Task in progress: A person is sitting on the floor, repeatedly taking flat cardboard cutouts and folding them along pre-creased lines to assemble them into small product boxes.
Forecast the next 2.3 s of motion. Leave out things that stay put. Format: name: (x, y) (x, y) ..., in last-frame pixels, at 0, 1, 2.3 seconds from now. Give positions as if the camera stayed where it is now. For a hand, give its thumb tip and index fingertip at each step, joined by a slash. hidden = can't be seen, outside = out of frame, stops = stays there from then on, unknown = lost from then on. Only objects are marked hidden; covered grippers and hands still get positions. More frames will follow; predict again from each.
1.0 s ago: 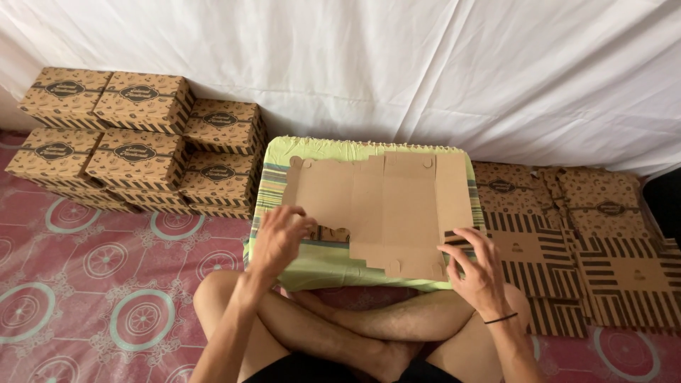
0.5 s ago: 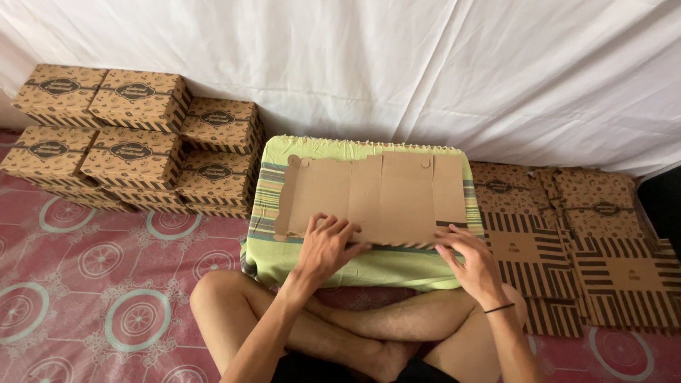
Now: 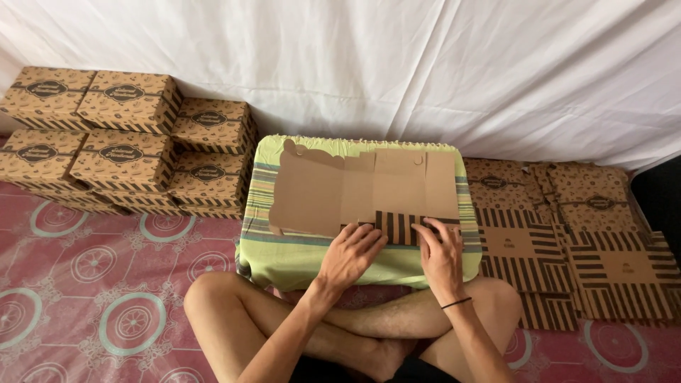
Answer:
flat brown cardboard box cutout: (368, 195) (363, 192) (341, 180)
left hand: (382, 244)/(384, 242) (382, 264)/(378, 229) (405, 272)/(396, 233)
right hand: (423, 236)/(414, 224) (378, 261)/(377, 234) (414, 257)/(415, 235)

